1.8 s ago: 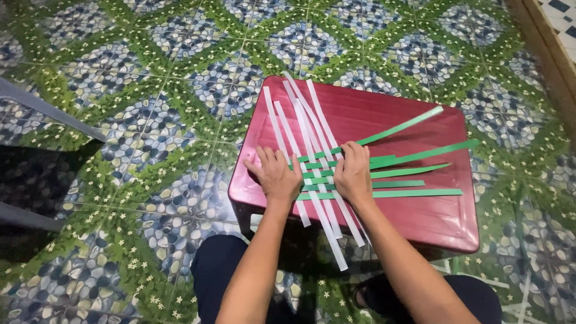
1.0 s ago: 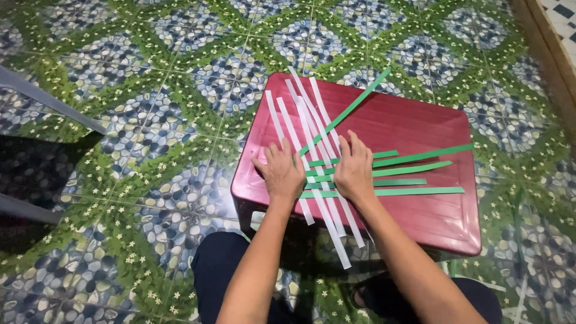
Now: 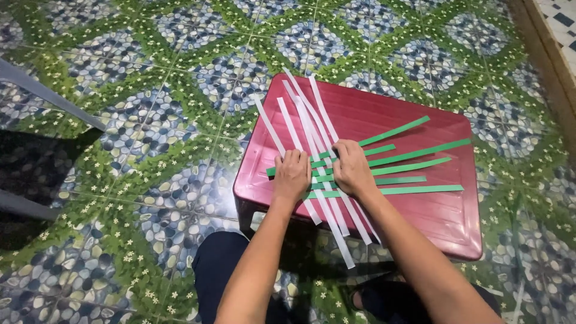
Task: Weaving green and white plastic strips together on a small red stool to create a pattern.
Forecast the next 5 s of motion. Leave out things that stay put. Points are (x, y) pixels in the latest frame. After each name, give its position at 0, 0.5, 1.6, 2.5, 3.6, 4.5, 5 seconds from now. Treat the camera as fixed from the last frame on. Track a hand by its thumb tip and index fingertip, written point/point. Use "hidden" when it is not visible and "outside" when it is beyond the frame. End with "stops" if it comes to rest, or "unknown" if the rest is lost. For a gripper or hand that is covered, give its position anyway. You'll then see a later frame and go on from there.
left hand: (309, 160)/(305, 162) (315, 162)/(308, 163) (315, 161)/(310, 161) (316, 161)/(310, 160) (316, 161)/(307, 167) (315, 163)/(309, 162) (347, 184)/(321, 151)
right hand: (340, 159)/(333, 148) (340, 157)/(336, 154) (336, 177)/(343, 152) (346, 161)/(344, 155) stops

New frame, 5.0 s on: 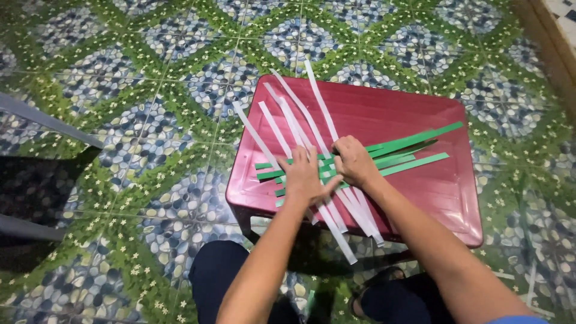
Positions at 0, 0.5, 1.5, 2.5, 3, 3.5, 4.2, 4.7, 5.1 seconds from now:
left hand: (340, 180)/(313, 149) (344, 183)/(321, 153) (339, 184)/(320, 153) (340, 177)/(318, 153) (323, 170)/(314, 155) (321, 172)/(315, 154) (319, 173)/(312, 156) (318, 172)/(314, 153) (315, 161)/(308, 149)
right hand: (339, 157)/(334, 152) (338, 156)/(335, 150) (345, 166)/(345, 163) (337, 160)/(340, 144) (347, 168)/(345, 152) (346, 176)/(346, 156) (345, 173)/(351, 169) (368, 193)/(369, 162) (370, 192)/(356, 144)

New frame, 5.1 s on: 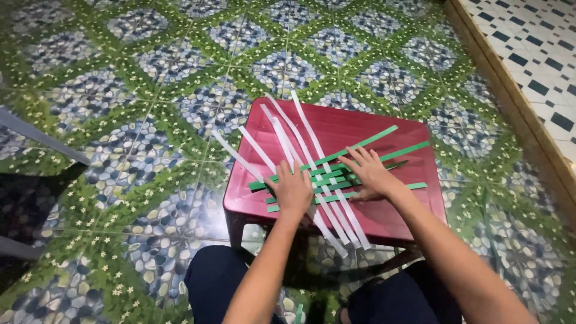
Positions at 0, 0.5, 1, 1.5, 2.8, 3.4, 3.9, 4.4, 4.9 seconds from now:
woven green and white plastic strips: (320, 179) (304, 183) (308, 185) stops
left hand: (304, 173)/(297, 162) (265, 186)/(251, 173) (261, 193)/(248, 175) (269, 193)/(255, 178) (269, 195)/(257, 178) (272, 197)/(267, 178) stops
right hand: (353, 201)/(339, 159) (323, 205)/(322, 176) (298, 230)/(299, 220) (301, 228)/(307, 221) (294, 239)/(290, 244) (299, 235)/(304, 229) (283, 200)/(281, 191) (284, 197)/(276, 188) (286, 195)/(275, 191)

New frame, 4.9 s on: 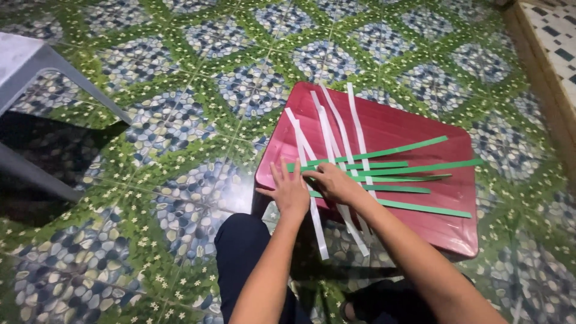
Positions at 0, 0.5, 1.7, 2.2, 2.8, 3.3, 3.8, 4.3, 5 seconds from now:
right hand: (314, 181)/(304, 174) (317, 185)/(301, 172) (317, 181)/(303, 173) (316, 181)/(301, 172) (319, 181)/(305, 169) (339, 225)/(348, 227) (340, 238)/(350, 243) (334, 237)/(335, 250) (333, 229)/(331, 213)

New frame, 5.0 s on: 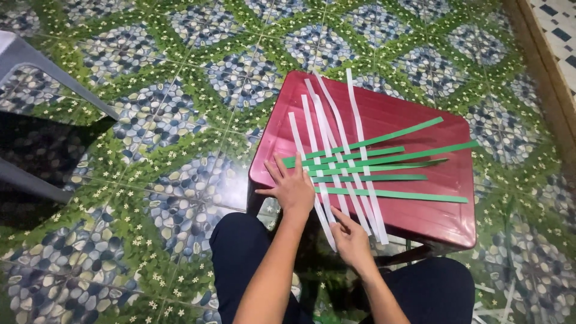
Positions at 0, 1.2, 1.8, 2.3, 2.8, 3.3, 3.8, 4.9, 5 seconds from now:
woven green and white plastic strips: (334, 168) (334, 159) (332, 156) (331, 156) (328, 156) (329, 155) (331, 156) (334, 159) (335, 159)
right hand: (333, 224)/(330, 207) (315, 178)/(310, 161) (313, 177)/(319, 162) (306, 171)/(311, 164) (310, 167)/(312, 160) (310, 162)/(309, 157) (321, 184)/(325, 176) (383, 198)/(383, 173) (391, 202)/(387, 171)

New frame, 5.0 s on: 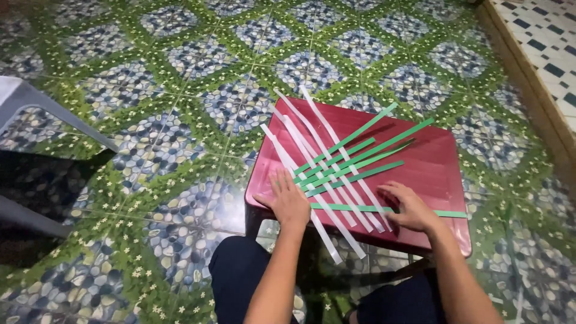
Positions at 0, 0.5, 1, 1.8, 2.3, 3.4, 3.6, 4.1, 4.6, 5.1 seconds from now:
right hand: (385, 216)/(379, 187) (393, 200)/(368, 159) (376, 174)/(350, 154) (376, 176)/(339, 141) (375, 190)/(350, 148) (380, 200)/(357, 160) (380, 201)/(358, 160) (353, 193)/(352, 169) (335, 212)/(341, 198) (342, 218)/(344, 205)

